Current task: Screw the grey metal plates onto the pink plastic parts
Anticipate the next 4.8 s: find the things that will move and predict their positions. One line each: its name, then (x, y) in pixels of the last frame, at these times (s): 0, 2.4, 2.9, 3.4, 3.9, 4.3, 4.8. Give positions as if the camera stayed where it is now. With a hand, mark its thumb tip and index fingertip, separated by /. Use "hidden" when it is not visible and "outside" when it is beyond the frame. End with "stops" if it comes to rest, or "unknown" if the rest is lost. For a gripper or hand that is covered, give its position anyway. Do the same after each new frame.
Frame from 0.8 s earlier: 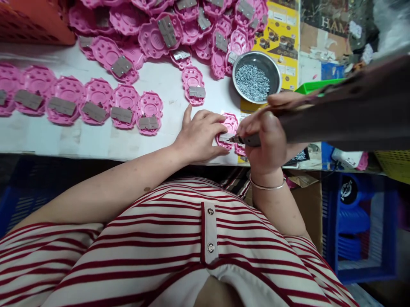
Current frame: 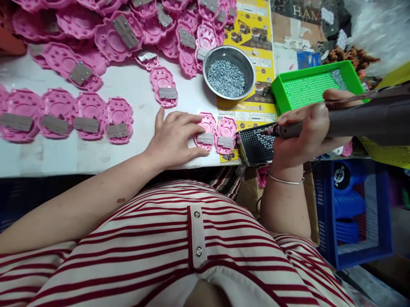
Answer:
electric screwdriver: (346, 120) (279, 93) (321, 153) (320, 165) (355, 182) (348, 179) (332, 168)
pink plastic part with grey plate: (206, 131) (208, 128) (205, 127) (206, 128) (207, 114) (213, 113) hidden
left hand: (208, 150)/(205, 133) (210, 148)/(210, 127) (214, 150)/(211, 146) (214, 154)/(211, 146) (216, 138)/(221, 123) (227, 151)/(228, 132) outside
right hand: (319, 104)/(328, 92) (222, 92)/(227, 69) (290, 130)/(294, 109) (271, 154)/(277, 127) (335, 156)/(349, 148) (348, 162)/(360, 157) (336, 159)/(300, 164)

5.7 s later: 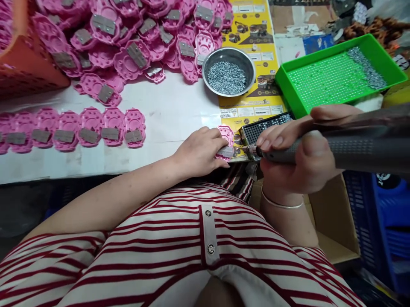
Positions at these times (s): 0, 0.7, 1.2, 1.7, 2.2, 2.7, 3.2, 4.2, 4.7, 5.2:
electric screwdriver: hidden (320, 138) (313, 127) (314, 122) (363, 121) (354, 95) (352, 99) (312, 135) (345, 129) (376, 124)
left hand: (227, 162)/(224, 147) (223, 151)/(220, 149) (223, 151)/(221, 148) (223, 150)/(223, 148) (228, 149)/(227, 147) (228, 149)/(227, 148) (229, 152)/(231, 138) (228, 156)/(226, 146) (228, 155)/(225, 145) (226, 159)/(226, 145)

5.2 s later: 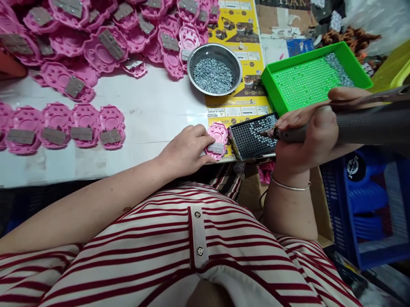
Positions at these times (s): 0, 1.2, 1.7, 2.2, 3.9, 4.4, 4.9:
electric screwdriver: (349, 126) (288, 132) (295, 130) (304, 129) (286, 113) stops
left hand: (214, 158)/(214, 144) (217, 155)/(213, 143) (216, 155)/(214, 142) (216, 156)/(214, 143) (218, 156)/(214, 140) (218, 156)/(215, 140) (217, 159)/(219, 132)
right hand: (318, 108)/(332, 92) (234, 130)/(246, 107) unknown

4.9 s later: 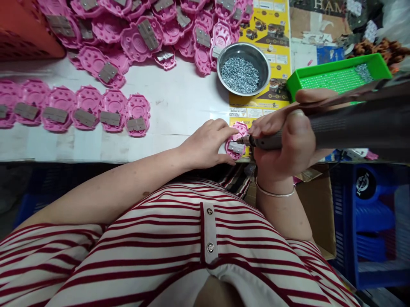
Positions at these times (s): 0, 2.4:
right hand: (291, 114)/(295, 93) (272, 108)/(274, 95)

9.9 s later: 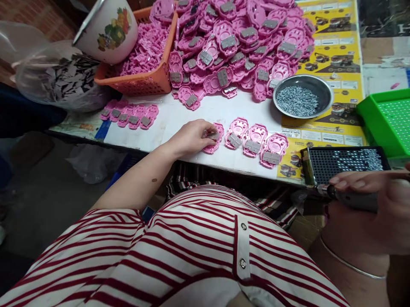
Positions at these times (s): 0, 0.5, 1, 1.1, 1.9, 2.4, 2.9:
electric screwdriver: hidden hidden (359, 195) (356, 194) hidden hidden outside
pink plastic part with grey plate: (274, 150) (274, 150) (274, 150) (274, 150) (274, 153) (271, 154) (281, 166)
left hand: (214, 141)/(216, 133) (212, 141)/(210, 139) (206, 143)/(208, 136) (207, 145)/(208, 138) (268, 163)/(274, 155) (265, 161)/(265, 157) (280, 172)/(275, 167)

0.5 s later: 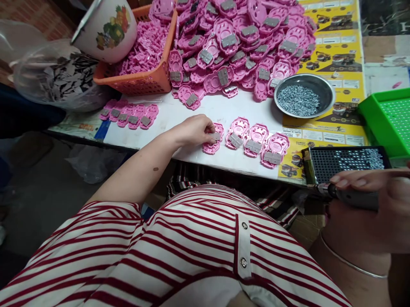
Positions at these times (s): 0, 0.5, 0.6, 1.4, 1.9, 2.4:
electric screwdriver: hidden (361, 196) (358, 195) hidden hidden outside
pink plastic part with grey plate: (275, 150) (275, 150) (275, 150) (275, 153) (272, 154) (282, 166)
left hand: (213, 141)/(210, 139) (207, 143)/(208, 136) (208, 145)/(209, 138) (269, 163)/(275, 155) (266, 161)/(266, 157) (280, 172)/(276, 167)

